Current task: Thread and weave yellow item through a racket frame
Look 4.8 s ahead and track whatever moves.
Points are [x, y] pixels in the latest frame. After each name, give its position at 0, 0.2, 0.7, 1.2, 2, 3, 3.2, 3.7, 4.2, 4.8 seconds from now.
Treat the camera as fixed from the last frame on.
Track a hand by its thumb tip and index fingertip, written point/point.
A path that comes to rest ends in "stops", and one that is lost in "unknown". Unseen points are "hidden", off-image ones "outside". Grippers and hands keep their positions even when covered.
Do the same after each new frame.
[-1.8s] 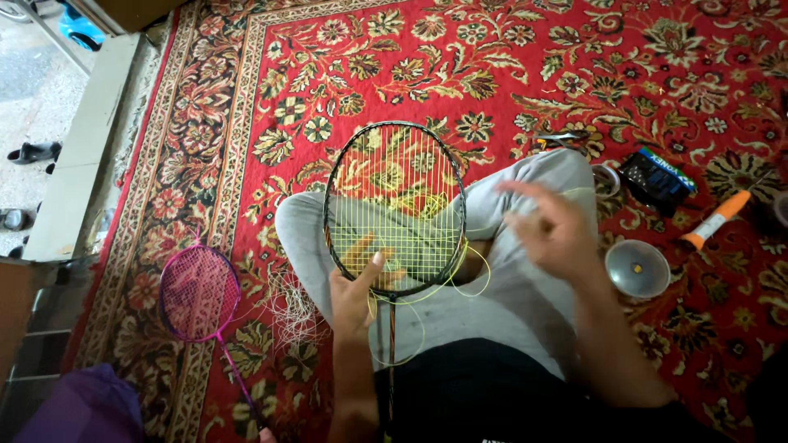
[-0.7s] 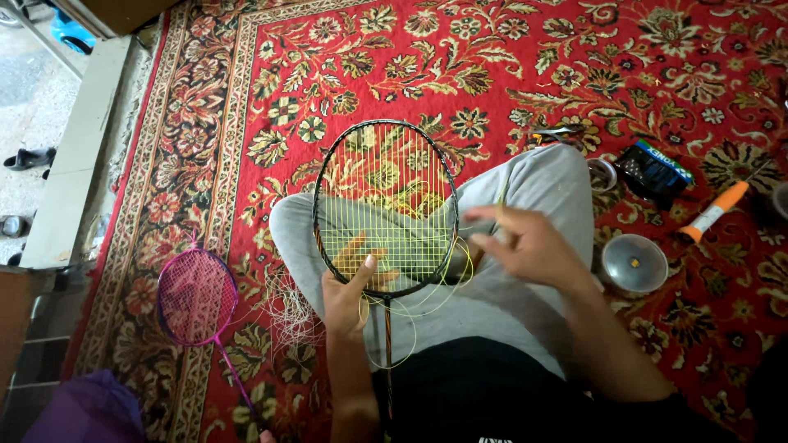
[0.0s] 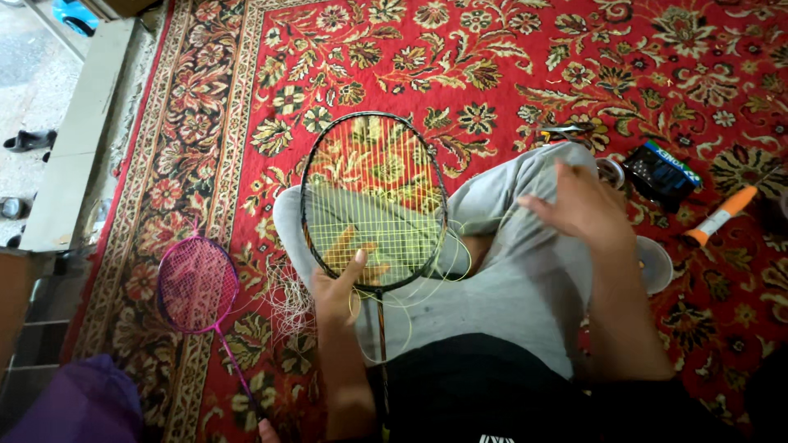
black badminton racket: [374, 207] [384, 207] [389, 208] [376, 207] [367, 211] [373, 208] [381, 207] [391, 207] [375, 209] [388, 207]
yellow racket string: [437, 246] [442, 246] [448, 245] [445, 244] [453, 248] [452, 237] stops
left hand: [355, 266]/[344, 256] [358, 270]/[348, 265] [380, 254]/[368, 243] [366, 256]/[352, 245] [362, 253]/[316, 242] [363, 259]/[348, 244] [375, 262]/[353, 244] [389, 251]/[380, 240] [364, 255]/[344, 245] [379, 254]/[367, 241]
right hand: [519, 200]/[556, 165] [483, 219]/[477, 188] [468, 234]/[468, 227] [513, 198]/[513, 151] [550, 166]/[544, 171] [551, 163]/[545, 168] [515, 198]/[511, 161] [477, 225]/[469, 222] [511, 197]/[508, 166] [467, 232]/[462, 233]

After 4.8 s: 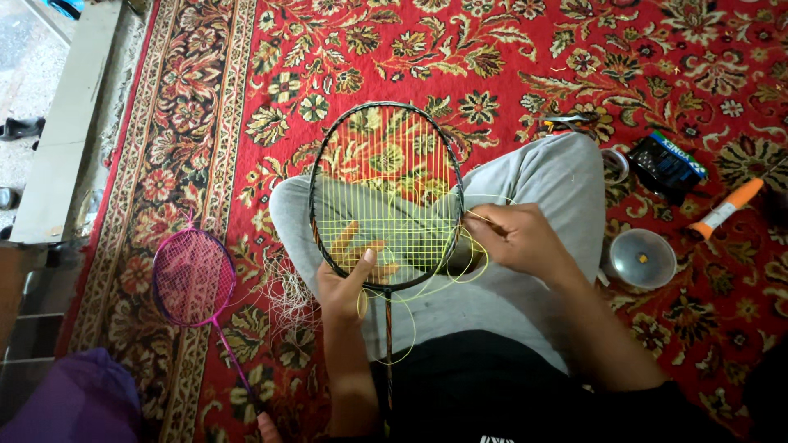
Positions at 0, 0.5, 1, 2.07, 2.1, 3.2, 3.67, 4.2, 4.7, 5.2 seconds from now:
black badminton racket: [387, 201] [365, 201] [379, 200] [380, 198] [380, 198] [379, 199] [349, 201] [375, 201] [362, 200] [378, 200]
left hand: [378, 249]/[365, 235] [354, 259]/[310, 237] [368, 254]/[348, 242] [369, 250]/[354, 246] [371, 249]/[355, 245] [373, 249]/[354, 240] [345, 250]/[324, 238] [366, 248]/[345, 237] [354, 258]/[325, 241] [370, 253]/[354, 230]
right hand: [469, 226]/[464, 227] [530, 207]/[544, 137] [460, 224]/[460, 222] [471, 225]/[459, 205] [467, 225]/[455, 211] [460, 223]/[454, 219] [558, 145]/[554, 143] [467, 222]/[453, 209] [551, 152]/[546, 145] [468, 224]/[454, 206]

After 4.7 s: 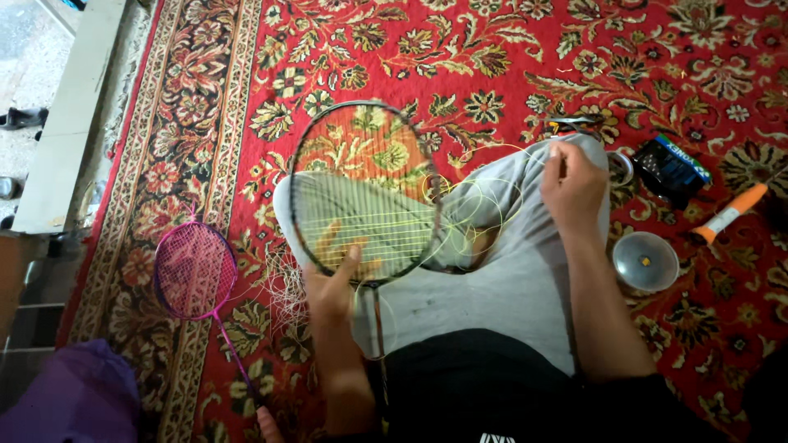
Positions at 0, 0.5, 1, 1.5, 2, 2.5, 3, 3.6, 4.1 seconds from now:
black badminton racket: [366, 197] [383, 197] [352, 200] [384, 197] [361, 197] [379, 198] [384, 196] [382, 195] [340, 201]
yellow racket string: [462, 219] [449, 228] [467, 215] [453, 222] [472, 222] [457, 221] [457, 225] [451, 219] [467, 212]
left hand: [357, 255]/[328, 237] [374, 250]/[358, 227] [337, 271]/[316, 257] [379, 244]/[357, 233] [358, 250]/[335, 226] [370, 249]/[344, 229] [376, 248]/[364, 231] [373, 248]/[355, 224] [332, 262]/[315, 245]
right hand: [557, 152]/[552, 145] [473, 223]/[459, 204] [565, 142]/[554, 147] [474, 220]/[464, 205] [543, 163]/[546, 184] [490, 198]/[475, 176] [466, 223]/[461, 222] [460, 208]/[461, 211] [544, 146]/[546, 147]

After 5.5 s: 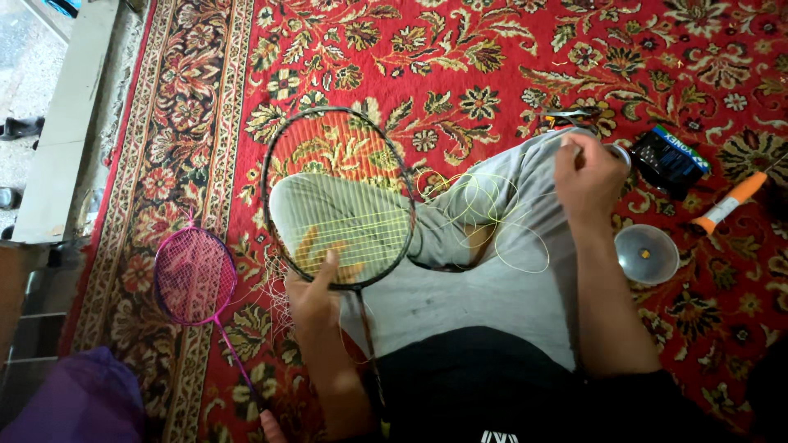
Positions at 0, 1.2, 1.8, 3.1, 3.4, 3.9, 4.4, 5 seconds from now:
black badminton racket: [340, 203] [414, 198] [429, 208] [449, 207] [440, 213] [440, 213] [440, 213] [423, 210]
yellow racket string: [468, 212] [452, 214] [459, 216] [464, 209] [464, 214] [473, 221] [463, 217] [463, 216]
left hand: [339, 254]/[324, 242] [396, 241]/[387, 233] [386, 244]/[389, 267] [415, 255]/[403, 242] [410, 262]/[376, 266] [470, 270]/[468, 265] [447, 264]/[442, 263] [389, 250]/[362, 234]
right hand: [566, 140]/[561, 147] [498, 205]/[490, 199] [529, 198]/[554, 225] [523, 183]/[545, 207] [688, 181]/[590, 164] [522, 271]/[462, 211] [453, 272]/[456, 274] [498, 236]/[500, 239]

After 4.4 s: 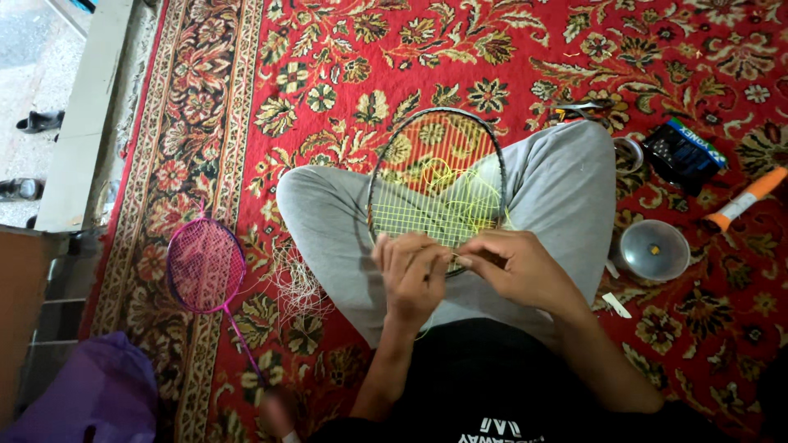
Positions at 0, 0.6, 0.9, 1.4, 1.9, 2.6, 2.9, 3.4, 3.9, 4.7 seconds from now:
black badminton racket: [437, 197] [426, 197] [427, 196] [428, 196] [434, 197] [435, 201] [440, 206] [443, 221] [451, 218] [454, 220]
left hand: [449, 251]/[444, 250] [393, 238]/[368, 223] [396, 235]/[372, 218] [397, 240]/[364, 218] [403, 247]/[364, 221] [416, 240]/[360, 226] [427, 247]/[373, 233] [422, 258]/[369, 241] [427, 257]/[369, 243] [430, 257]/[372, 242]
right hand: [454, 257]/[457, 260] [501, 224]/[503, 227] [508, 226]/[514, 232] [498, 228]/[499, 228] [502, 231]/[501, 204] [485, 234]/[486, 200] [479, 231]/[485, 194] [489, 195]/[495, 141] [484, 178]/[481, 125] [470, 167]/[462, 124]

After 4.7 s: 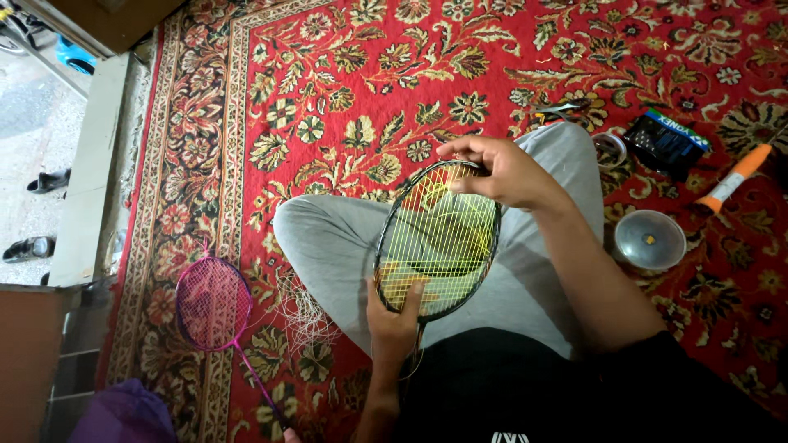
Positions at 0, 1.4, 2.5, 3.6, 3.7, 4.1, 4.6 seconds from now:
black badminton racket: [437, 242] [445, 250] [451, 258] [461, 245] stops
yellow racket string: [456, 228] [451, 237] [450, 246] [424, 229] stops
left hand: [425, 278]/[370, 268] [425, 290]/[381, 272] [393, 242]/[386, 219] [414, 280]/[400, 255] stops
right hand: [452, 188]/[439, 148] [424, 205]/[411, 184] [408, 212]/[404, 210] [406, 263]/[410, 266] stops

